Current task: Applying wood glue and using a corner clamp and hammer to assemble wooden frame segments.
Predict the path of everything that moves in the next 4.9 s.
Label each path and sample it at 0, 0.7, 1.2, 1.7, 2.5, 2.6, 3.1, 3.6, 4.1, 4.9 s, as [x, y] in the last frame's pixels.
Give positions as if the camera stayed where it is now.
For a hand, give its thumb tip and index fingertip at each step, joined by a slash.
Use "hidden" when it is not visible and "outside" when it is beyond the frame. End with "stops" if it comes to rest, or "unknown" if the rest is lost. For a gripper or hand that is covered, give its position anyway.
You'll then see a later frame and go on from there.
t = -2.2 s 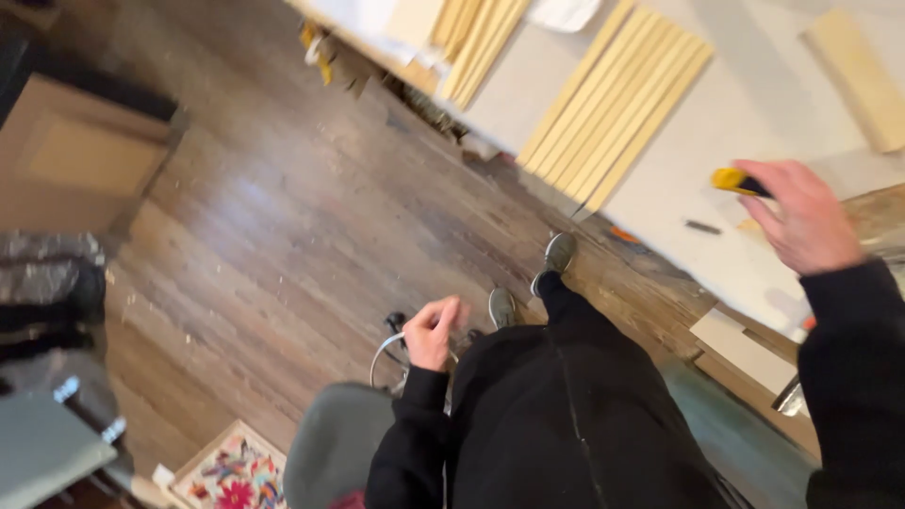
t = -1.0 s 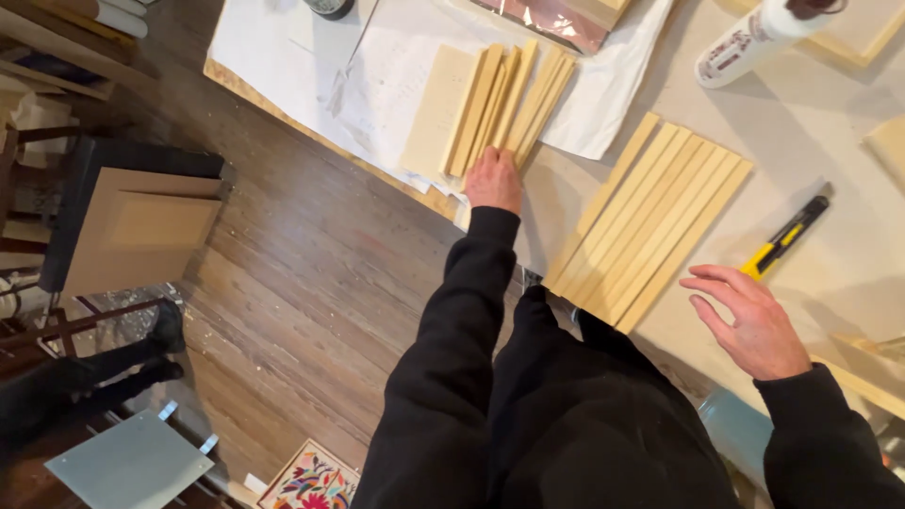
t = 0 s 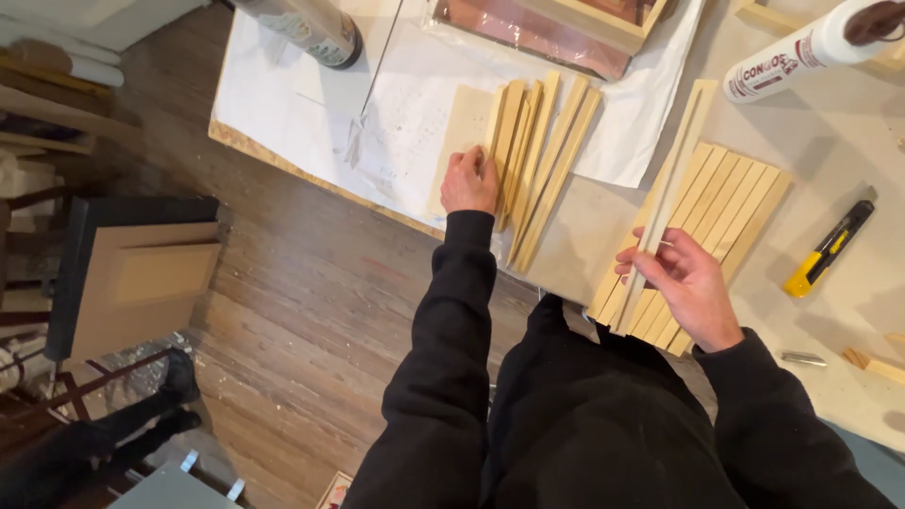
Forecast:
long wooden frame strip: [662, 209] [655, 255] [654, 218] [621, 254] [651, 320] [653, 321] [658, 320] [656, 318] [645, 302] [523, 340]
short wooden frame strip: [492, 134] [631, 232] [673, 298] [693, 300] [780, 318] [783, 317] [794, 313] [790, 308] [774, 280] [613, 313]
white wood glue bottle: [803, 54] [803, 54] [803, 54] [803, 54] [803, 54] [803, 54] [803, 54] [803, 54] [803, 54] [854, 107]
left hand: [491, 162]/[477, 150] [609, 265]/[611, 229] [680, 298]/[682, 285] [676, 286]/[686, 283] [775, 361]/[819, 326] [779, 360]/[824, 329] [781, 360]/[843, 334] [780, 354]/[833, 325] [783, 320]/[820, 285] [621, 335]/[633, 296]
right hand: [635, 262]/[632, 234] [683, 280]/[687, 238] [702, 267]/[714, 247] [773, 330]/[791, 306] [828, 337]/[855, 310] [831, 337]/[860, 311] [835, 338]/[853, 319] [833, 334]/[845, 313] [858, 281]/[828, 256] [862, 115]/[840, 87]

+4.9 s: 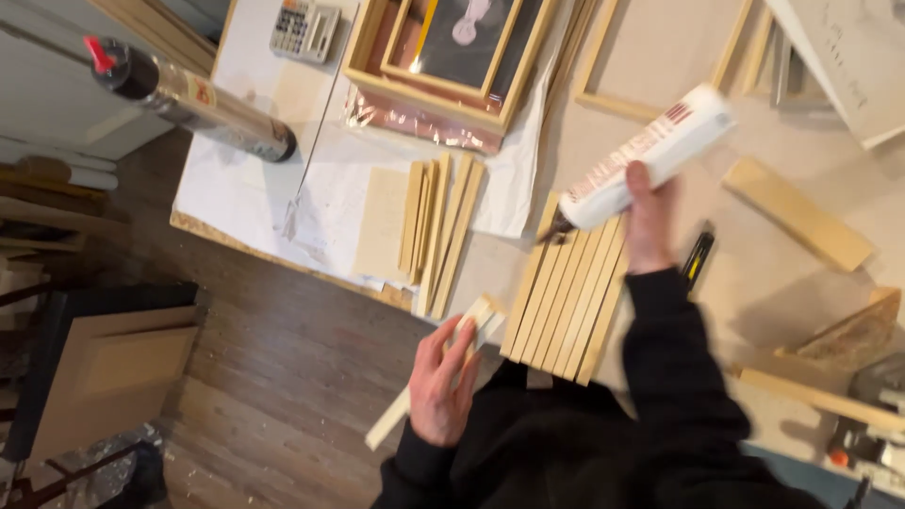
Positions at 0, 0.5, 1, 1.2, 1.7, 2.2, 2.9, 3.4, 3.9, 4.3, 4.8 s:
long wooden frame strip: [430, 373] [489, 350] [478, 367] [480, 367] [490, 370] [494, 365] [496, 367] [402, 375] [386, 373] [463, 351] [616, 439]
short wooden frame strip: [470, 336] [536, 362] [524, 389] [525, 391] [536, 394] [541, 389] [545, 391] [451, 381] [430, 377] [498, 375] [652, 482]
white wood glue bottle: [643, 160] [862, 286] [821, 338] [829, 328] [838, 334] [839, 325] [829, 263] [650, 131] [638, 106] [609, 107] [609, 107]
left hand: [474, 354]/[471, 319] [539, 376]/[558, 337] [530, 405]/[556, 369] [533, 404]/[559, 370] [543, 403]/[572, 371] [544, 398]/[577, 368] [545, 398]/[575, 366] [457, 392]/[470, 352] [439, 386]/[448, 346] [499, 390]/[531, 359] [638, 490]/[708, 482]
right hand: [639, 166]/[637, 145] outside [892, 397]/[873, 297] [899, 389]/outside [890, 382]/outside [884, 362]/[900, 288] [845, 285]/outside [621, 161]/[621, 118] [599, 150]/[597, 139] [636, 391]/[606, 358] outside/[752, 490]

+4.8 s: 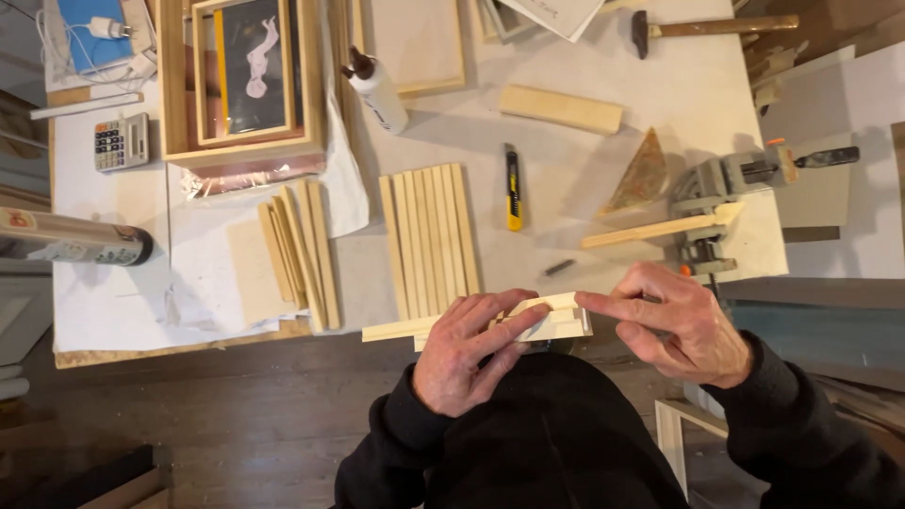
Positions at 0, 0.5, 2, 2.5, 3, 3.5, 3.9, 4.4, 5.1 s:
long wooden frame strip: [474, 318] [598, 355] [616, 335] [591, 318] [560, 315] [645, 309] [741, 313] [689, 152] [678, 149]
short wooden frame strip: [515, 334] [637, 373] [657, 345] [629, 337] [600, 333] [677, 328] [777, 355] [650, 238] [647, 241]
left hand: [515, 350]/[543, 307] [641, 390]/[678, 346] [660, 366]/[700, 322] [629, 356]/[660, 310] [598, 348]/[627, 312] [689, 345]/[726, 316] [809, 377]/[838, 363] [661, 243]/[673, 222] [604, 201]/[601, 180]
right hand: [619, 321]/[586, 299] [755, 360]/[724, 335] [781, 389]/[752, 335] [774, 397]/[732, 337] [787, 344]/[750, 322] [751, 324]/[713, 326] [737, 308]/[685, 280] [688, 138]/[696, 103] [680, 152]/[693, 120]

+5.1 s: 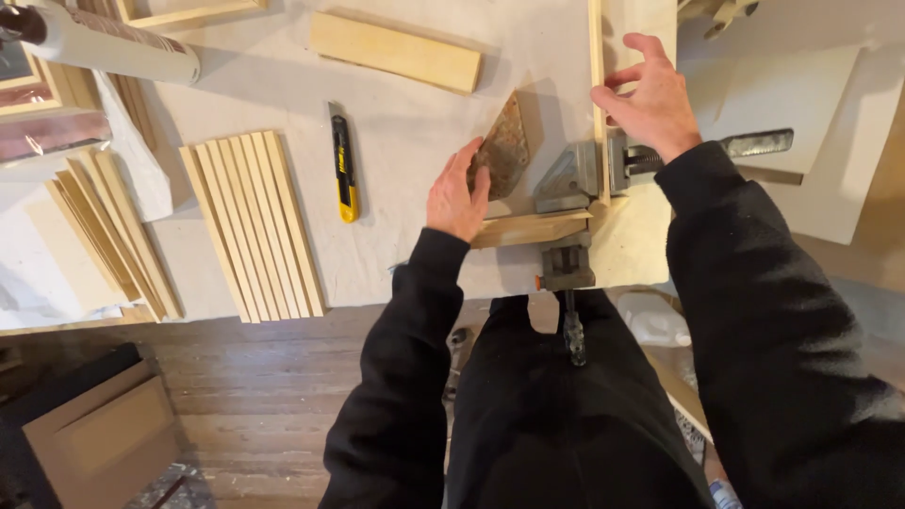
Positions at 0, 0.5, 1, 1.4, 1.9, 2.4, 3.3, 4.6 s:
long wooden frame strip: [598, 88] [600, 89] [594, 91] [589, 89] [600, 89] [586, 98] stops
short wooden frame strip: [520, 230] [520, 230] [520, 230] [520, 230] [509, 235] [501, 238] [507, 240] [527, 233]
mottled triangular block: [503, 150] [565, 158] [577, 164] [574, 166] [569, 176] [550, 195] [541, 201] [556, 171]
left hand: [480, 171]/[477, 141] [536, 176]/[540, 139] [549, 175]/[555, 140] [548, 176]/[553, 144] [526, 237]/[511, 185] [469, 255]/[486, 223] [467, 259]/[486, 223] [530, 248]/[541, 236]
right hand: [597, 95]/[628, 38] [600, 112]/[623, 54] [602, 100]/[619, 55] [602, 102]/[617, 53] [600, 133]/[605, 78] [553, 220]/[530, 172] [548, 218]/[514, 169] [546, 359]/[572, 333]

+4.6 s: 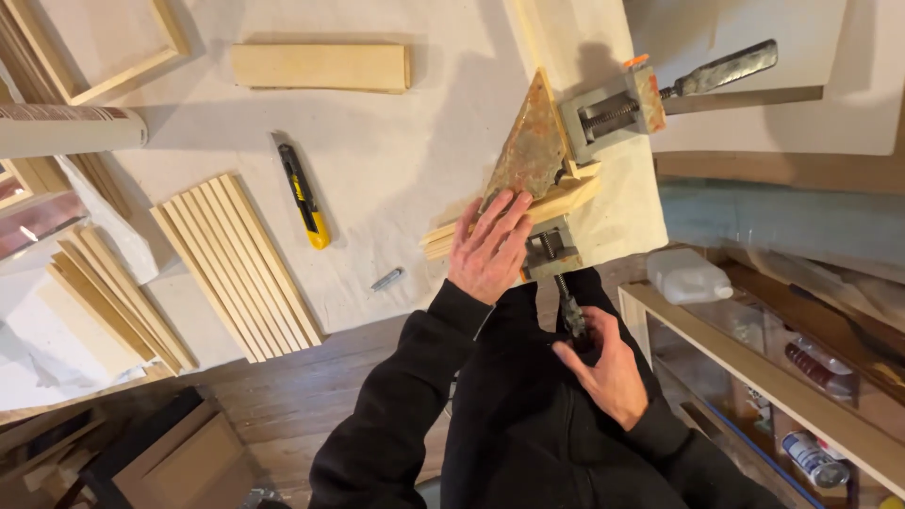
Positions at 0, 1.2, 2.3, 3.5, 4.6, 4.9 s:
long wooden frame strip: [540, 64] [540, 64] [548, 44] [541, 23] stops
mottled triangular block: [530, 144] [531, 144] [542, 126] [534, 127] [532, 120] [531, 114]
grey metal corner clamp: [568, 170] [567, 164] [595, 137] [578, 143] [583, 131] [573, 135]
left hand: [518, 232]/[526, 218] [529, 228]/[526, 216] [579, 214]/[583, 157] [575, 209]/[581, 158] [572, 202]/[580, 159] [569, 203]/[574, 160]
right hand: [564, 342]/[587, 309] [587, 323]/[566, 321] [541, 36]/outside [720, 79]/[728, 84] [696, 95]/[704, 56] [683, 91]/[704, 82]

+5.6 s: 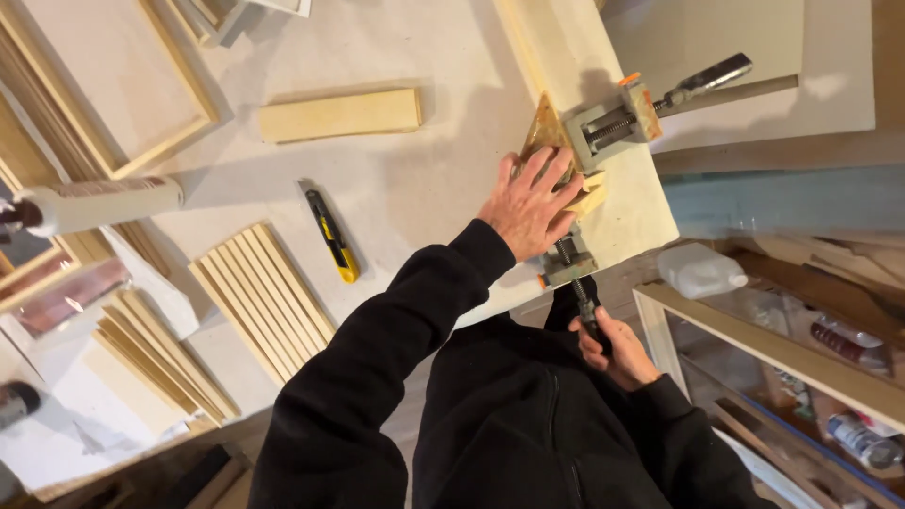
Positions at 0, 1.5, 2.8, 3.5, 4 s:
short wooden frame strip: [573, 206] [508, 242] [515, 233] [537, 225] [537, 225]
mottled triangular block: [546, 134] [535, 163] [535, 163] [546, 132] [541, 128]
left hand: [569, 216]/[572, 175] [469, 241]/[478, 225] [481, 226]/[493, 195] [554, 223]/[587, 178] [556, 223]/[584, 181]
right hand: [598, 314]/[572, 331] [541, 255]/[580, 206] [593, 181]/[617, 166] [596, 181]/[622, 164] [602, 182]/[636, 156]

